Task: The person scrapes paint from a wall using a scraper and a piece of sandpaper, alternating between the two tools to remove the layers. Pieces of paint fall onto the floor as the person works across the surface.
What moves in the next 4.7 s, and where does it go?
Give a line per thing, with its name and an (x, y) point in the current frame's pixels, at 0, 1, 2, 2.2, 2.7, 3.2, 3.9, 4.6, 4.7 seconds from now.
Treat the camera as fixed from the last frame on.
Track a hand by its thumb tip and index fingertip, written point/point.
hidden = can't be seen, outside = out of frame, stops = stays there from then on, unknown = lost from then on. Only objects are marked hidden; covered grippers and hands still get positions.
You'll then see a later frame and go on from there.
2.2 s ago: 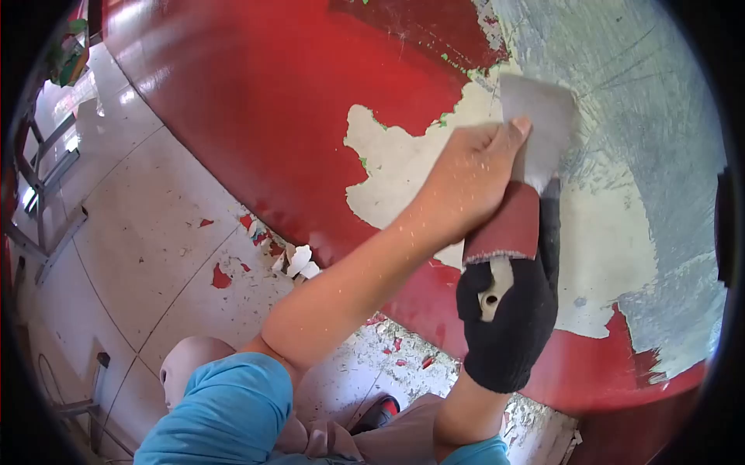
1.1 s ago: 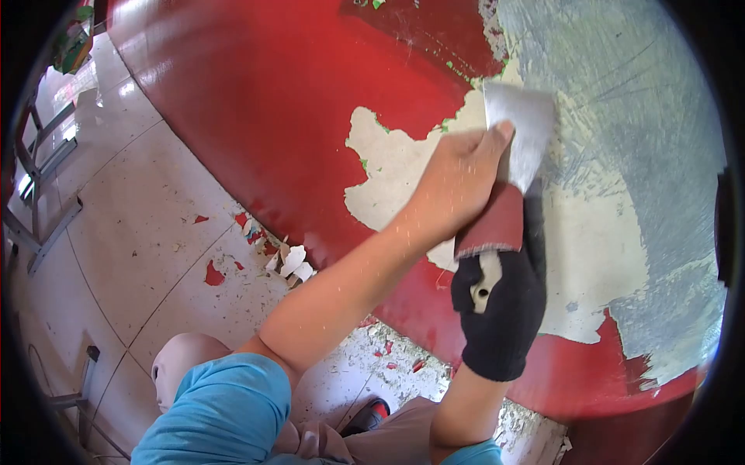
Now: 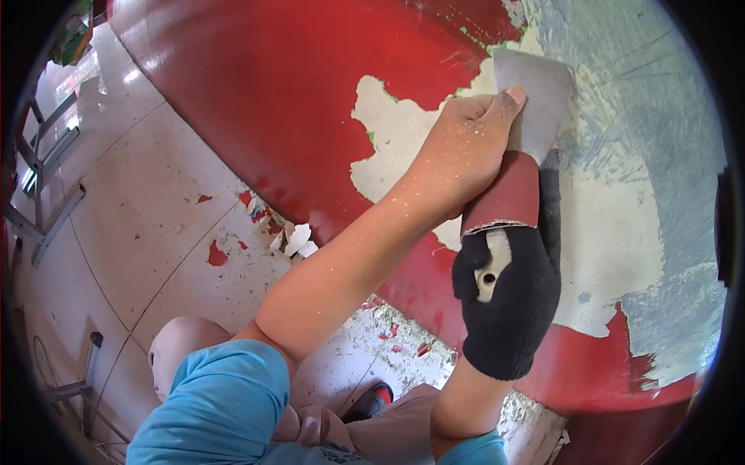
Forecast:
metal paint scraper: (530, 137) (505, 183) (483, 176) (478, 168) (480, 176) (495, 185) (492, 148) (467, 192) (461, 182)
red-brown sandpaper piece: (505, 198) (488, 246) (467, 239) (458, 227) (460, 236) (486, 242) (491, 214) (464, 251) (451, 243)
left hand: (519, 99)/(516, 142) (484, 146)/(480, 198) (467, 139)/(480, 173) (461, 132)/(465, 180) (468, 140)/(473, 176) (475, 139)/(499, 173) (466, 114)/(492, 157) (449, 155)/(470, 177) (444, 148)/(464, 173)
right hand: (488, 219)/(512, 168) (485, 261)/(501, 216) (465, 237)/(479, 199) (469, 232)/(479, 196) (468, 228)/(485, 190) (481, 260)/(505, 205) (485, 238)/(490, 202) (466, 256)/(475, 217) (453, 253)/(465, 212)

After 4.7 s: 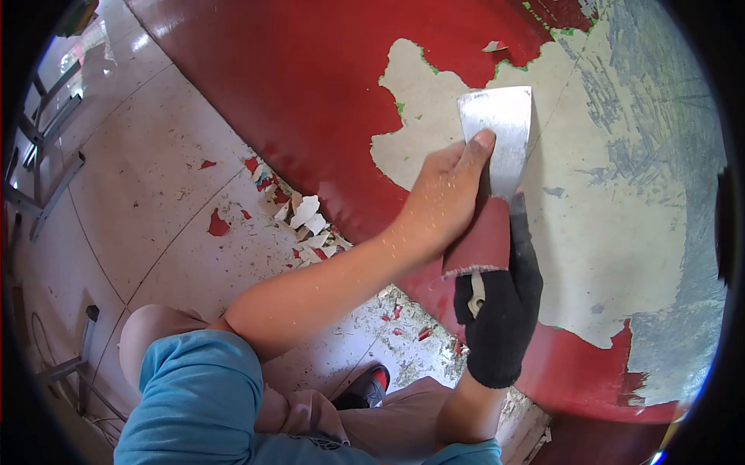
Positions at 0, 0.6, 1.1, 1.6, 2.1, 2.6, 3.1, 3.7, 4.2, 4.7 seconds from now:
metal paint scraper: (502, 174) (492, 167) (492, 167) (493, 179) (506, 182) (491, 178) (479, 159) (476, 151) (513, 174) (521, 171)
red-brown sandpaper piece: (482, 241) (477, 229) (473, 227) (475, 240) (495, 243) (479, 238) (463, 220) (446, 218) (490, 242) (503, 244)
left hand: (489, 134)/(503, 163) (478, 129)/(491, 158) (480, 126)/(492, 156) (481, 129)/(490, 160) (488, 128)/(504, 174) (474, 129)/(494, 164) (466, 109)/(479, 144) (461, 106)/(474, 142) (505, 126)/(512, 154) (508, 122)/(524, 156)
right hand: (485, 255)/(502, 208) (475, 259)/(459, 226) (466, 257)/(465, 201) (477, 242)/(477, 202) (496, 242)/(501, 203) (475, 251)/(482, 206) (456, 219)/(463, 178) (449, 213)/(467, 169) (503, 225)/(508, 188) (497, 244)/(522, 196)

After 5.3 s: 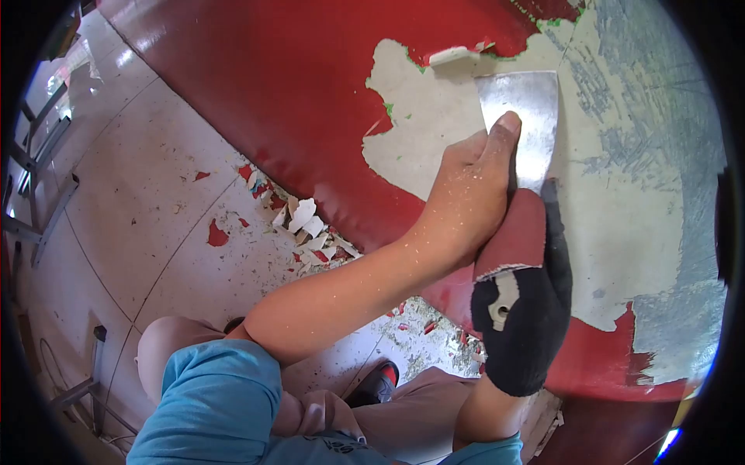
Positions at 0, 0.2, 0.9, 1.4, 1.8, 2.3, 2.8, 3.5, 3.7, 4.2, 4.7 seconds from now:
metal paint scraper: (530, 163) (526, 152) (545, 168) (510, 108) (443, 92) (456, 145) (435, 135) (429, 136) (423, 114) (420, 123) (425, 104)
red-brown sandpaper piece: (514, 236) (516, 222) (541, 240) (516, 183) (445, 159) (461, 212) (420, 198) (407, 202) (404, 179) (402, 190) (391, 171)
left hand: (501, 102)/(514, 159) (505, 104)/(515, 161) (518, 111)/(525, 155) (478, 71)/(511, 124) (415, 61)/(450, 109) (430, 111)/(463, 144) (417, 104)/(434, 142) (412, 94)/(418, 132) (404, 81)/(416, 124) (403, 82)/(410, 126) (417, 81)/(428, 106)
right hand: (514, 242)/(540, 191) (502, 242)/(527, 192) (529, 242)/(548, 187) (529, 208)/(522, 156) (455, 180)/(448, 137) (463, 219)/(463, 178) (428, 186)/(418, 164) (408, 191)/(417, 152) (407, 162)/(394, 145) (404, 181)/(403, 136) (418, 150)/(418, 127)

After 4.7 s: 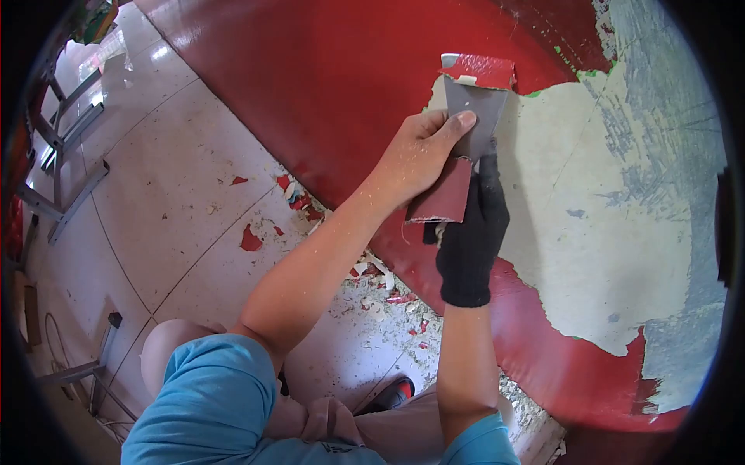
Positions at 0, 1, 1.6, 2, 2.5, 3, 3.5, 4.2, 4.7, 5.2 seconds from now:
metal paint scraper: (476, 137) (496, 163) (570, 237) (579, 253) (551, 183) (501, 144) (494, 163) (505, 166) (508, 159) (510, 153)
red-brown sandpaper piece: (442, 195) (495, 224) (520, 253) (500, 272) (499, 237) (421, 183) (459, 186) (490, 213) (490, 201) (499, 192)
large red paint flake: (481, 71) hidden (457, 164) (372, 340) stops
left hand: (473, 117)/(477, 138) (464, 122)/(501, 158) (525, 164)/(539, 185) (564, 197)/(530, 207) (531, 139)/(529, 161) (464, 117)/(456, 164) (442, 111)/(441, 143) (498, 151)/(498, 179) (501, 139)/(495, 178) (506, 131)/(495, 173)
right hand: (468, 178)/(467, 156) (524, 249)/(523, 205) (587, 300)/(588, 262) (599, 310)/(599, 280) (580, 264)/(577, 223) (537, 219)/(541, 174) (461, 236)/(502, 198) (461, 243)/(466, 227) (457, 233)/(458, 224) (462, 227)/(462, 222)

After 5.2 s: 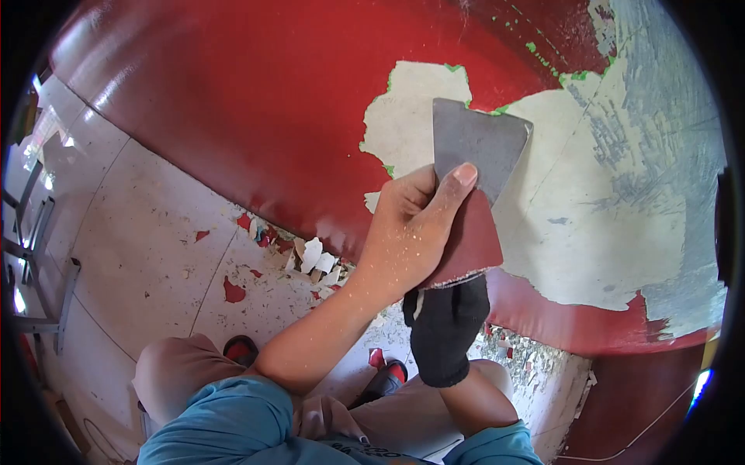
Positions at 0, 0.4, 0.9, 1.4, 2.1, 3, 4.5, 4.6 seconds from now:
metal paint scraper: (475, 179) (483, 178) (486, 194) (492, 160) (496, 159) (516, 193) (473, 156) (499, 167)
red-brown sandpaper piece: (468, 241) (473, 242) (482, 256) (492, 227) (500, 233) (503, 270) (460, 267) (471, 275)
left hand: (468, 165)/(461, 212) (476, 163)/(473, 211) (483, 177)/(487, 204) (487, 146)/(483, 195) (489, 146)/(483, 199) (514, 174)/(515, 202) (451, 140)/(487, 165) (482, 148)/(516, 180)
right hand: (434, 272)/(433, 264) (437, 280)/(435, 271) (449, 292)/(450, 277) (454, 269)/(456, 270) (464, 268)/(463, 252) (474, 268)/(480, 244) (507, 280)/(507, 200) (516, 290)/(523, 212)

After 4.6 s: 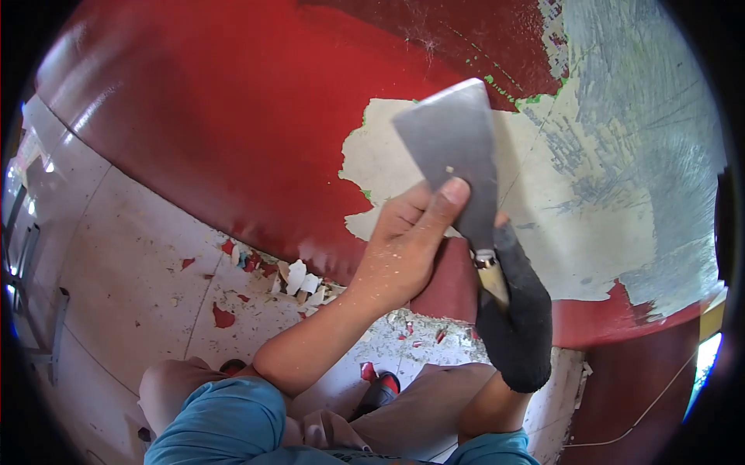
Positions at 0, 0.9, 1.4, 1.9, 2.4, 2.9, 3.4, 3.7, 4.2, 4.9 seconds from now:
metal paint scraper: (466, 186) (532, 208) (544, 202) (540, 203) (500, 157) (511, 214) (508, 196) (505, 167) (485, 205) (493, 171)
red-brown sandpaper piece: (447, 282) (506, 282) (524, 282) (515, 281) (496, 243) (469, 278) (471, 258) (473, 229) (446, 263) (459, 222)
left hand: (448, 173)/(482, 196) (524, 188)/(540, 197) (538, 185)/(549, 187) (539, 181)/(549, 190) (492, 135)/(506, 154) (492, 173)/(497, 190) (490, 163)/(489, 185) (486, 131)/(490, 152) (474, 172)/(478, 186) (480, 139)/(476, 149)
right hand: (490, 292)/(490, 223) (542, 309)/(561, 259) (545, 305)/(568, 286) (550, 293)/(560, 268) (509, 264)/(514, 217) (494, 296)/(506, 264) (496, 299)/(508, 240) (490, 276)/(515, 212) (450, 298)/(487, 247) (456, 269)/(450, 287)

